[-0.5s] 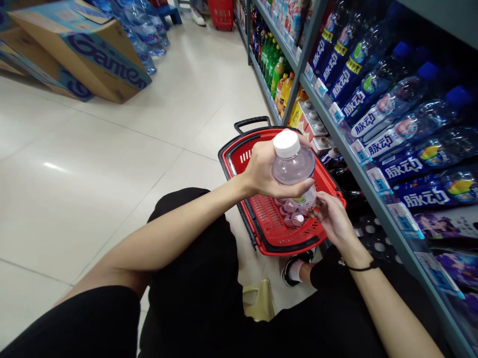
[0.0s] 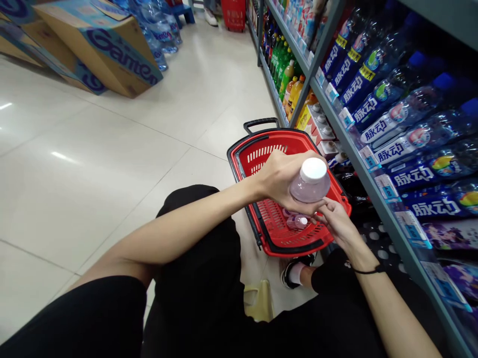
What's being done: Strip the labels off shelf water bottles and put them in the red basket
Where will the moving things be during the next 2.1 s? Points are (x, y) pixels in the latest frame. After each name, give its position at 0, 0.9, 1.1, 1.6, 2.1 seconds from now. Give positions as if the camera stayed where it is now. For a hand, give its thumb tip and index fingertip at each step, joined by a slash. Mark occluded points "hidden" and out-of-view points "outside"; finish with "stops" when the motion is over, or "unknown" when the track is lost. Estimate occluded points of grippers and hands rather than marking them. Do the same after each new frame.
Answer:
clear white-capped drink bottle with blue and white label: (308, 189) (311, 187) (309, 179) (321, 184) (319, 190)
left hand: (323, 207)/(325, 171) (325, 201)/(324, 172) (330, 163)/(317, 156) (333, 149)/(316, 167) (312, 150)/(302, 172)
right hand: (310, 203)/(311, 202) (301, 214)/(308, 191) (305, 206)/(309, 193) (325, 197)/(322, 197) (335, 195)/(312, 203)

